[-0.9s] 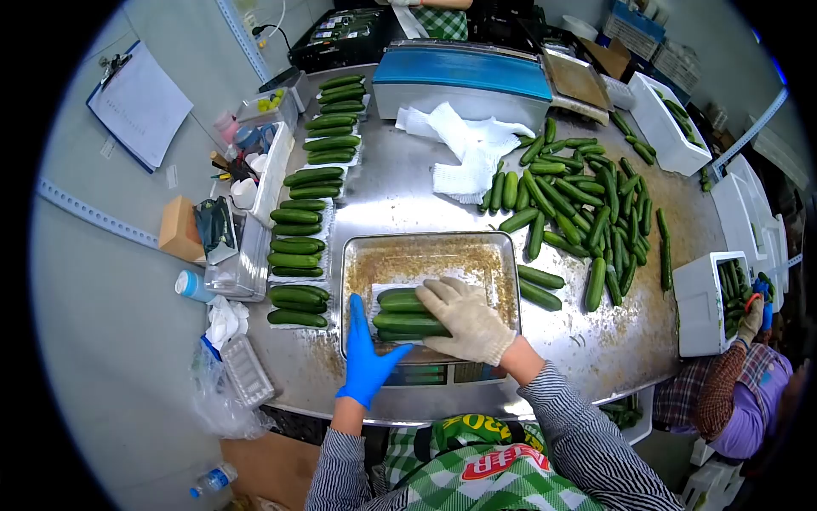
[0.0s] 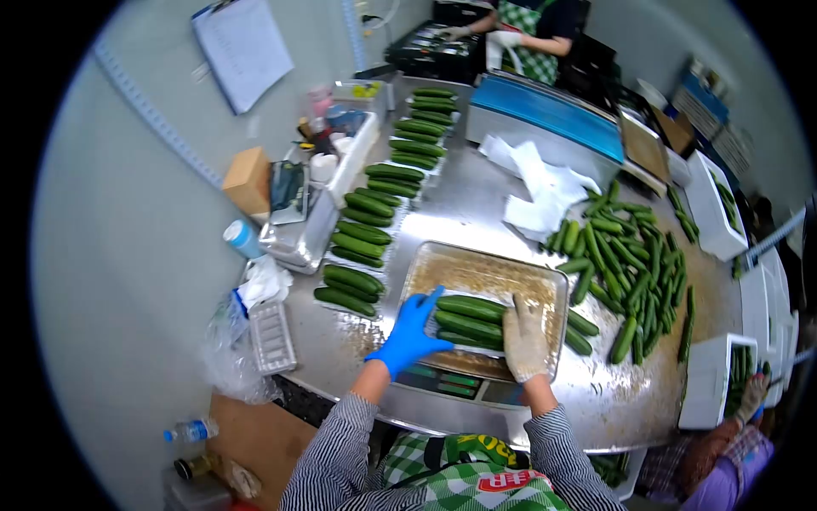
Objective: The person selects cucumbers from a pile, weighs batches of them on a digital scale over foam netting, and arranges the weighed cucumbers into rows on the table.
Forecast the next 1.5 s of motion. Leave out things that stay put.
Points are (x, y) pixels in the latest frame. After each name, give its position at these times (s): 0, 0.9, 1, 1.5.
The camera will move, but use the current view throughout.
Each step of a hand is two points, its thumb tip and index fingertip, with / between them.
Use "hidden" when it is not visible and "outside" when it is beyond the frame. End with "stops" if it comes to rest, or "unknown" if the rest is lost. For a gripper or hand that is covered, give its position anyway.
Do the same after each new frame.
batch of cucumbers on white foam netting: (470, 322) (331, 338) stops
left hand: (448, 347)/(439, 287) (320, 358)/(304, 313) (323, 353)/(305, 308) (336, 353)/(346, 328)
right hand: (509, 313)/(520, 297) (345, 339)/(361, 323) (346, 338)/(365, 320) (335, 361)/(362, 331)

